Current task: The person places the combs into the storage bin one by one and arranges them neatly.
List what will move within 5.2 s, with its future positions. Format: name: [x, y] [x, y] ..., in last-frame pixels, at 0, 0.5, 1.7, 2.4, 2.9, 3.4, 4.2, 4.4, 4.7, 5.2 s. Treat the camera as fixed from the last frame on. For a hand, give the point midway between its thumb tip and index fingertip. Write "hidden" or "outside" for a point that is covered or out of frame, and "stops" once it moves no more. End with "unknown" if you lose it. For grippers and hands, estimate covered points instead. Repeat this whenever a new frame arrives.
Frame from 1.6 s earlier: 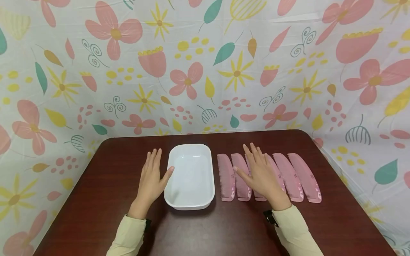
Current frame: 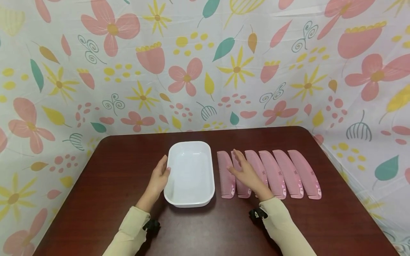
pink plastic comb: [226, 174] [226, 174] [224, 175] [222, 175] [221, 176] [222, 169] [226, 158] [223, 156] [218, 157] [207, 158]
right hand: [238, 158] [236, 162] [232, 168] [230, 169] [232, 166] [234, 160] [240, 150] [237, 149] [231, 149] [219, 150]

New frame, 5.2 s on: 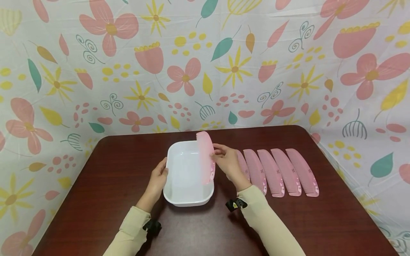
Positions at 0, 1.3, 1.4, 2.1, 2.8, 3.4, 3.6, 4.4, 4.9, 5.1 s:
pink plastic comb: [206, 157] [180, 164] [180, 164] [180, 169] [179, 174] [184, 177] stops
right hand: [218, 149] [192, 156] [192, 157] [192, 162] [192, 168] [192, 160] [193, 155] [207, 147] [224, 144] [230, 146]

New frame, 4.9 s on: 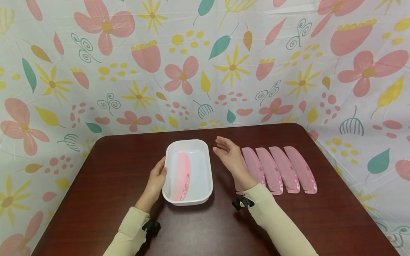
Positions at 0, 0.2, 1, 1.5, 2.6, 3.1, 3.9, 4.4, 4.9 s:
right hand: [223, 143] [229, 144] [242, 151] [246, 155] [246, 160] [244, 163] [242, 164] [244, 164] [243, 161]

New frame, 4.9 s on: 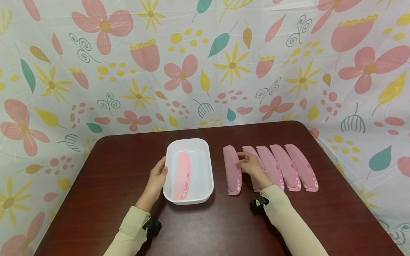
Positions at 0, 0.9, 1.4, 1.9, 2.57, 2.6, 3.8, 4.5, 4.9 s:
pink plastic comb: [233, 170] [233, 162] [226, 160] [215, 161] [200, 164] [199, 164] [183, 172] stops
right hand: [244, 160] [245, 152] [240, 149] [228, 150] [211, 152] [211, 152] [195, 159] [195, 163] [195, 165]

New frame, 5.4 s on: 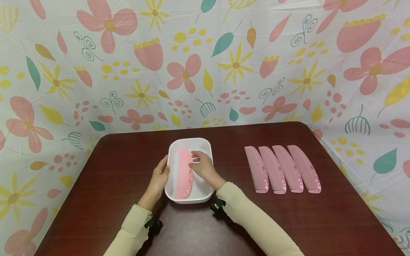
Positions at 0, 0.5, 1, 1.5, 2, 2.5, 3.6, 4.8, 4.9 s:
right hand: [197, 158] [201, 151] [210, 146] [221, 143] [237, 143] [252, 143] [266, 157] [265, 162] [264, 162]

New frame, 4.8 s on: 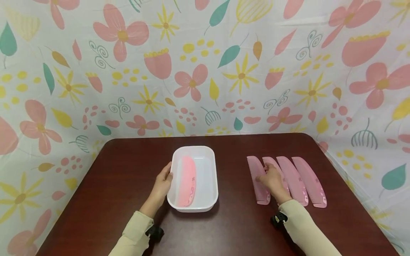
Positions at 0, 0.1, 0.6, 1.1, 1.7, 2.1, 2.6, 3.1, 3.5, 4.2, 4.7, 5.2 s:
pink plastic comb: [259, 180] [259, 180] [257, 180] [256, 180] [255, 180] [254, 180] [251, 176] [247, 174] [241, 170] [223, 166] [210, 165] [202, 168]
right hand: [269, 171] [268, 172] [267, 172] [266, 173] [265, 171] [266, 169] [263, 165] [259, 162] [254, 159] [234, 155] [221, 154] [213, 157]

